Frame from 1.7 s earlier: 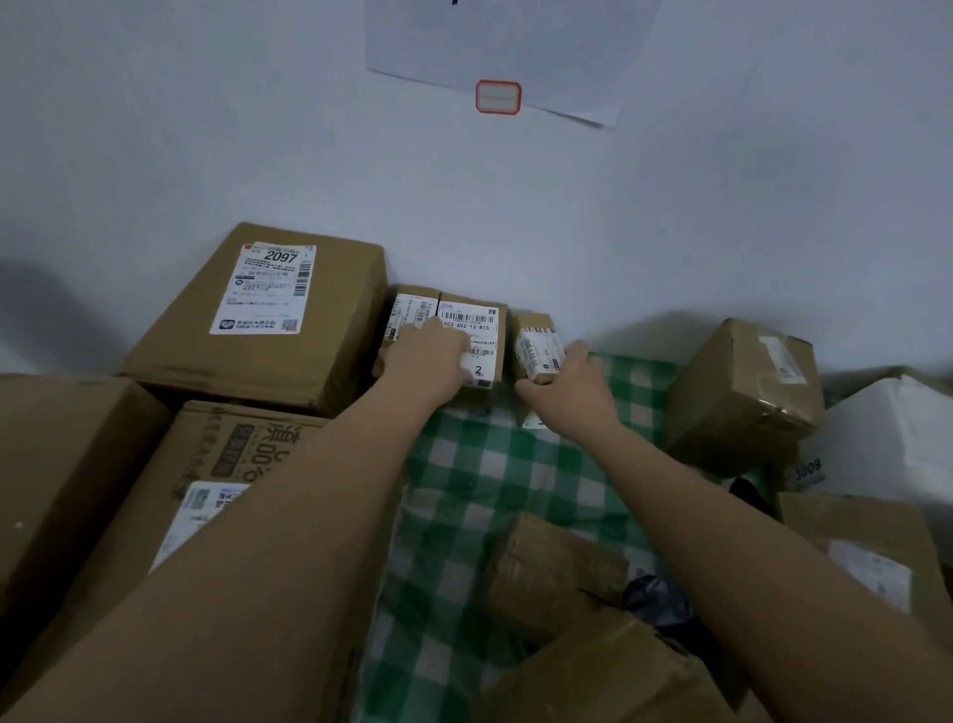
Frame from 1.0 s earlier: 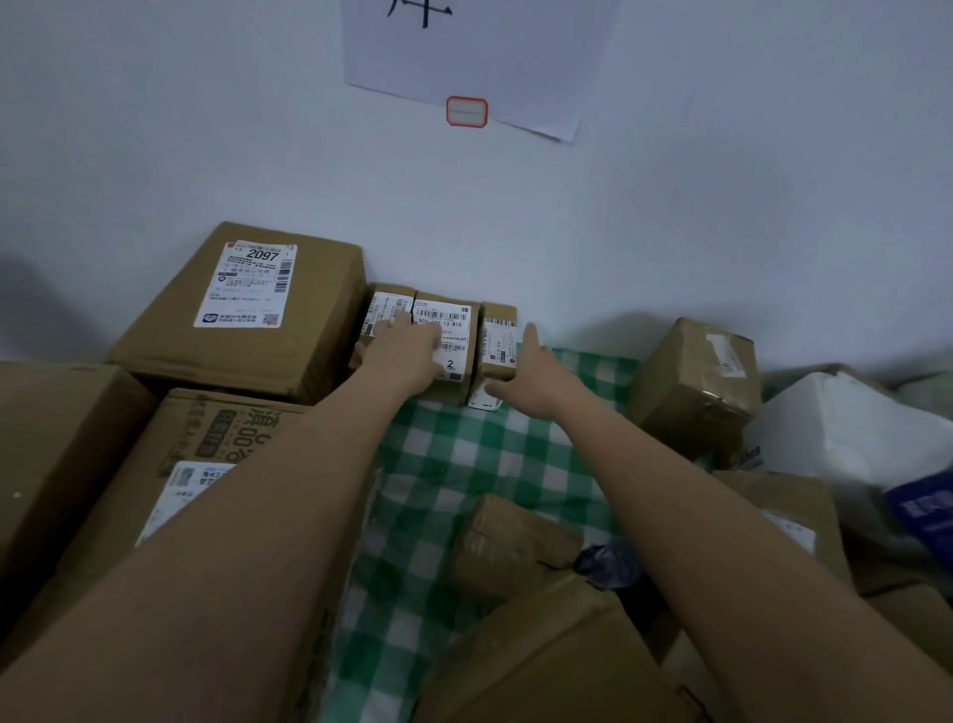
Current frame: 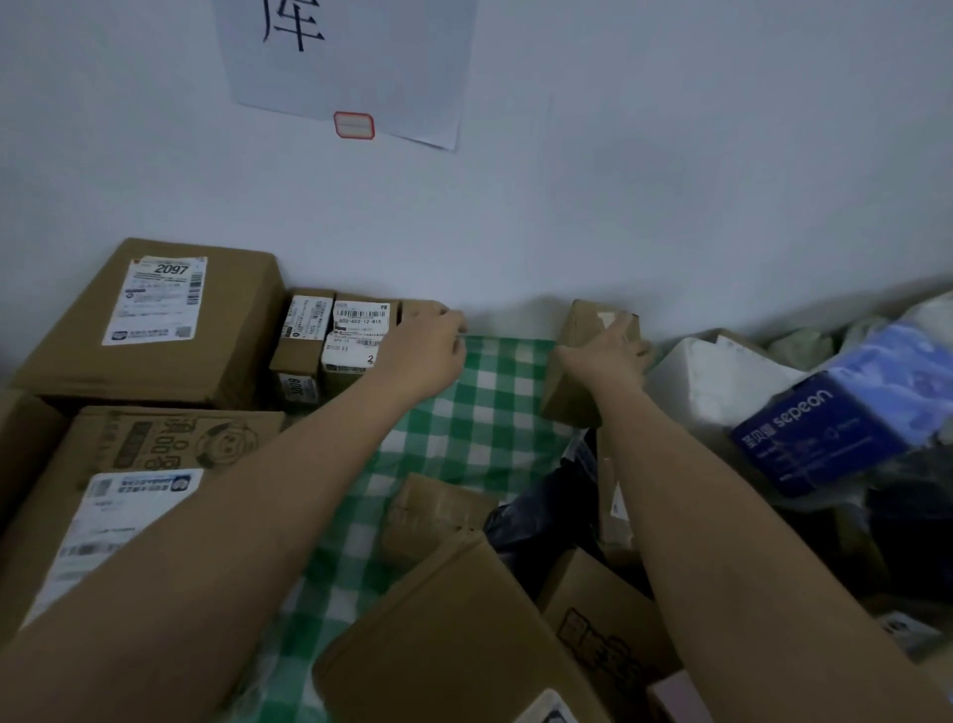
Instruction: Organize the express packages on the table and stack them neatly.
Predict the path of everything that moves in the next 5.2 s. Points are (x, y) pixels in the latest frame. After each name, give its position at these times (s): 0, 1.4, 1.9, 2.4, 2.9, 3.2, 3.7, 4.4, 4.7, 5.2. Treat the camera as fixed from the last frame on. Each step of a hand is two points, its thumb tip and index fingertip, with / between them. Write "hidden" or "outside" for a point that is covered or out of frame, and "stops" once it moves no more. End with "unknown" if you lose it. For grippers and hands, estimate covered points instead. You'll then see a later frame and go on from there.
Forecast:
cardboard box with label marked 1: (593, 362) (464, 294) (478, 356) (466, 349) (450, 331) stops
long slim cardboard box: (436, 520) (436, 520) (436, 520) (436, 520) (436, 520) (412, 519) (448, 475) (431, 284) (404, 293) (363, 318)
left hand: (460, 332)/(462, 325) (430, 280)/(427, 275) (398, 377)/(402, 331) (404, 386)/(405, 334) (408, 399)/(408, 363) (362, 441)/(364, 415) (359, 404)/(365, 367) (403, 372)/(327, 290) (343, 379)/(292, 298) (255, 334)/(161, 198)
right hand: (553, 347)/(630, 315) (487, 303)/(493, 307) (501, 345)/(502, 366) (465, 370)/(488, 359) (435, 468)/(434, 418) (383, 554)/(387, 456) (393, 475)/(410, 386) (476, 239)/(540, 187) (485, 235)/(522, 215) (464, 325)/(496, 286)

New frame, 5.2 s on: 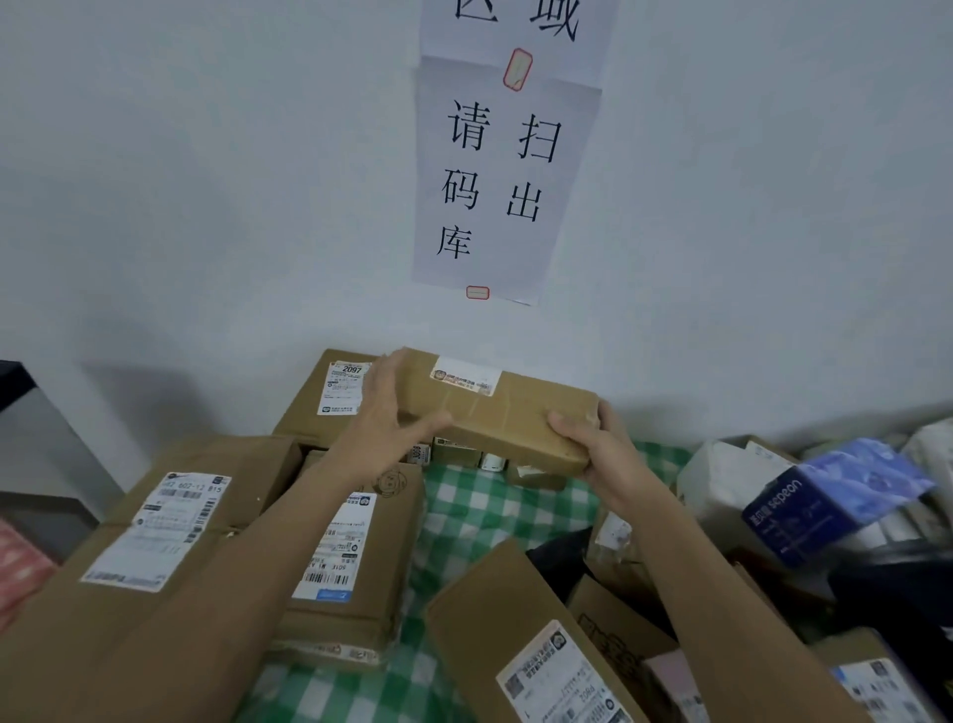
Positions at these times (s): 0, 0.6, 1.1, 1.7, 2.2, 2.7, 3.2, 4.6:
long slim cardboard box: (496, 410) (486, 434) (479, 451) (466, 470) (456, 475) (455, 475) (450, 483) (450, 483)
oblong cardboard box labelled 507-PB02: (533, 648) (533, 648) (533, 648) (533, 648) (533, 648) (533, 648) (533, 648) (532, 688)
left hand: (451, 414)/(405, 348) (435, 446)/(423, 388) (410, 472)/(391, 418) (410, 481)/(398, 433) (410, 482)/(399, 437) (410, 482)/(400, 441) (410, 480)/(394, 442) outside/(374, 719)
right hand: (547, 417)/(563, 396) (543, 480)/(553, 420) (533, 481)/(537, 429) (516, 497)/(519, 446) (498, 496)/(507, 454) (477, 487)/(497, 447) (443, 491)/(453, 469) outside/(582, 650)

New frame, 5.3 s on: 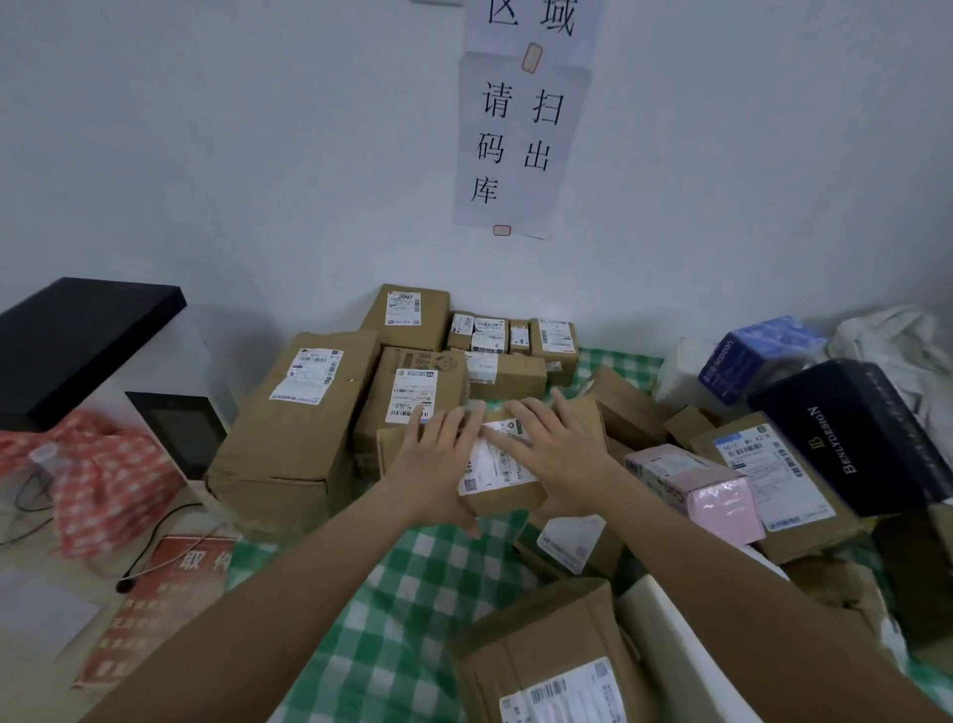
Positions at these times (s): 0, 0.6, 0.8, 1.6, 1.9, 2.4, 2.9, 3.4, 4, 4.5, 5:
oblong cardboard box labelled 507-PB02: (491, 455) (467, 436) (477, 436) (500, 438) (500, 445) (497, 438) (498, 424) stops
worn cardboard box with yellow-cornered label: (551, 663) (551, 663) (551, 663) (551, 663) (551, 663) (551, 663) (551, 663) (551, 663) (536, 691) (521, 674) (427, 570)
left hand: (485, 526)/(476, 399) (496, 474)/(410, 404) (506, 471)/(417, 402) (461, 424)/(448, 401) (458, 435)/(449, 405) (471, 459)/(450, 407) (468, 461)/(451, 408) (484, 479)/(471, 442) (539, 620)/(502, 583) (494, 627)/(451, 604) (361, 548)/(335, 565)
right hand: (527, 508)/(483, 421) (498, 452)/(556, 415) (488, 455)/(529, 433) (523, 423)/(515, 438) (512, 430)/(529, 427) (510, 443)/(530, 419) (503, 485)/(504, 431) (521, 521)/(522, 490) (568, 602)/(566, 565) (546, 591)/(546, 557) (459, 522)/(461, 484)

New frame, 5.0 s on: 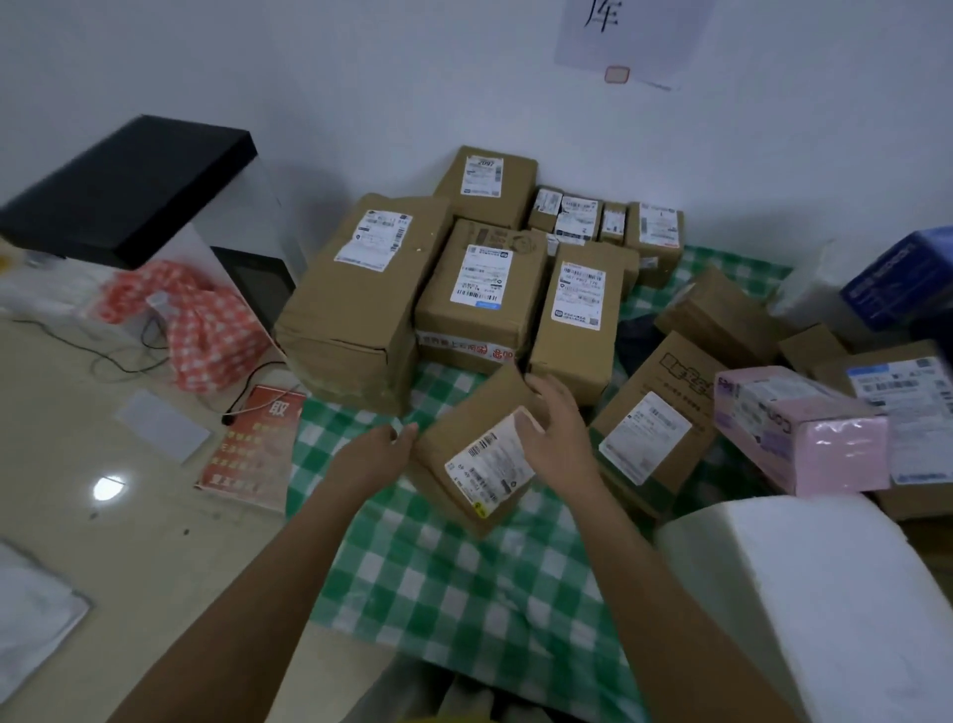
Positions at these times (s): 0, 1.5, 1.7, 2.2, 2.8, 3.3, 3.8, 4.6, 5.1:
worn cardboard box with yellow-cornered label: (479, 452) (451, 410) (441, 409) stops
pink box with purple print: (800, 428) (800, 428) (800, 428) (800, 428) (800, 428) (800, 428) (784, 420) (713, 350) (657, 330)
cardboard box with blue-topped label: (901, 425) (901, 425) (901, 425) (901, 425) (901, 425) (901, 425) (901, 425) (901, 425) (789, 427)
left hand: (416, 420)/(391, 432) (435, 391)/(436, 391) (464, 362)/(466, 362) (617, 320)/(611, 316) (706, 451)/(700, 438) (763, 488)/(747, 473) (795, 416)/(795, 412) (728, 385)/(735, 300) (693, 319)/(651, 298)
right hand: (519, 411)/(526, 373) (507, 426)/(506, 408) (547, 394)/(544, 381) (708, 326)/(694, 315) (811, 487)/(795, 468) (898, 519)/(888, 506) (798, 452)/(853, 375) (751, 350)/(766, 244) (785, 414)/(803, 371)

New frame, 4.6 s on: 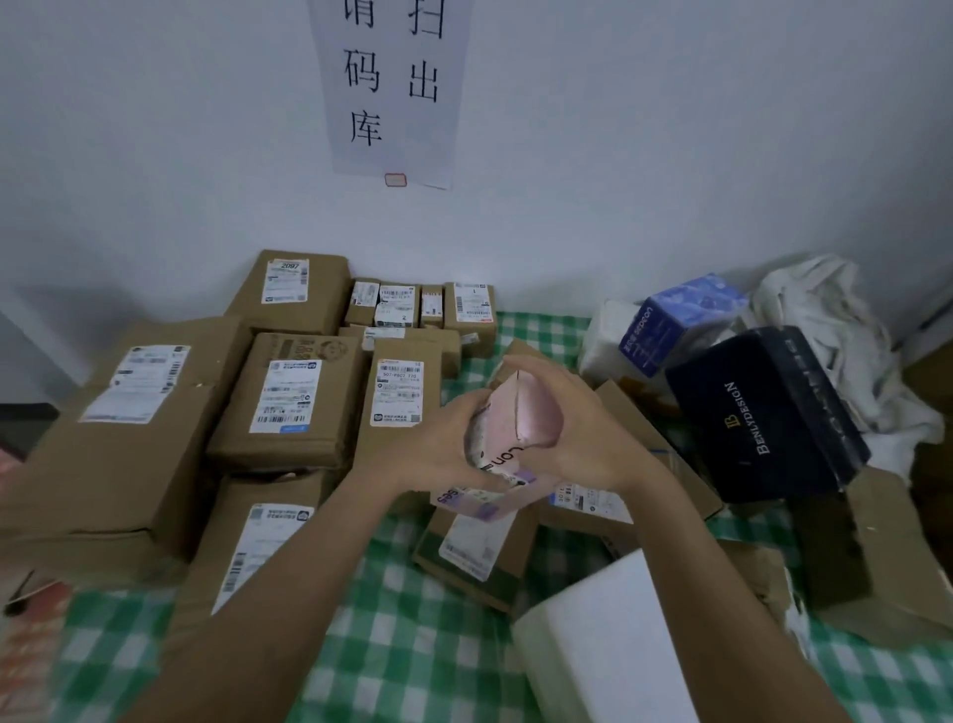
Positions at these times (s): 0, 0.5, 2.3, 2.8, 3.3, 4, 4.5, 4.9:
pink box with purple print: (506, 443) (463, 424) (465, 462) (470, 448) (460, 373) (428, 316) stops
cardboard box with blue-topped label: (591, 504) (597, 488) (594, 546) (599, 459) (547, 338) (536, 293) (521, 316) (517, 315)
left hand: (513, 487)/(508, 396) (476, 422)/(441, 402) (478, 453)/(442, 435) (483, 441)/(448, 424) (467, 358)/(439, 345) (428, 297)/(420, 297) stops
right hand: (514, 459)/(503, 358) (587, 480)/(597, 432) (573, 529)/(564, 486) (573, 447)/(577, 398) (567, 315)/(583, 315) (554, 277)/(568, 281) (521, 328)/(538, 318) (516, 338)/(531, 316)

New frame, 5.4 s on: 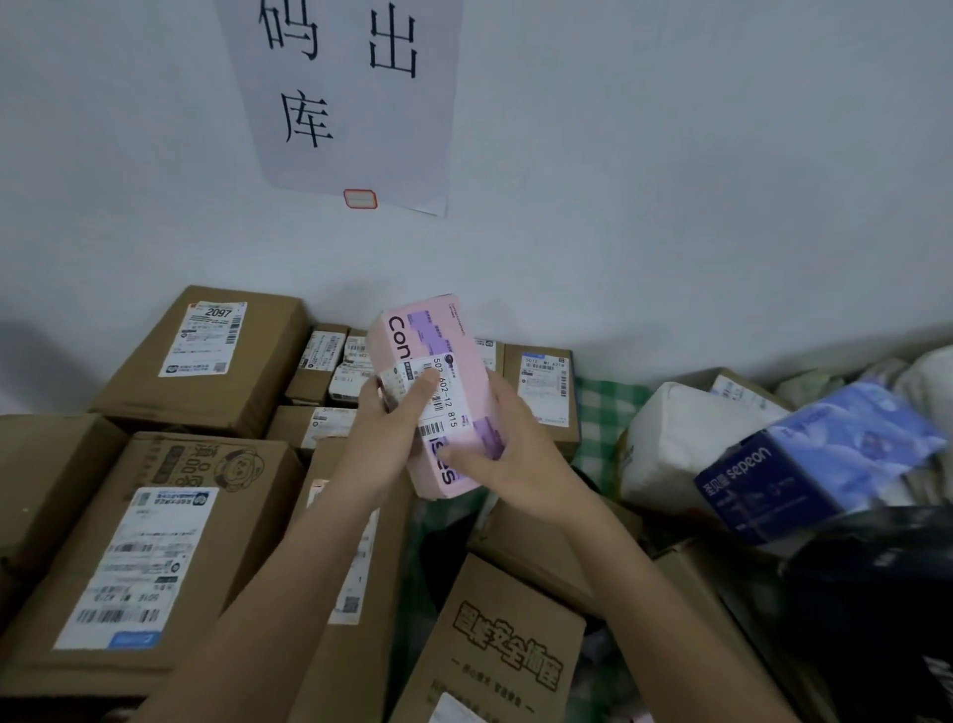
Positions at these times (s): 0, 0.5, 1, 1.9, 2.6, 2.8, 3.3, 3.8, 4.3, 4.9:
pink box with purple print: (436, 395) (546, 381) (601, 371) (609, 398) (604, 395) (605, 403) stops
left hand: (435, 372)/(412, 369) (493, 407)/(491, 392) (535, 422)/(523, 399) (553, 427)/(547, 424) (550, 434)/(549, 420) (549, 428)/(546, 440) (508, 502)/(520, 483) (527, 713)/(548, 660) outside outside
right hand: (435, 448)/(454, 375) (543, 437)/(580, 393) (581, 418)/(633, 376) (598, 415)/(630, 394) (583, 447)/(587, 428) (560, 448)/(558, 431) (587, 547)/(574, 522) outside outside outside

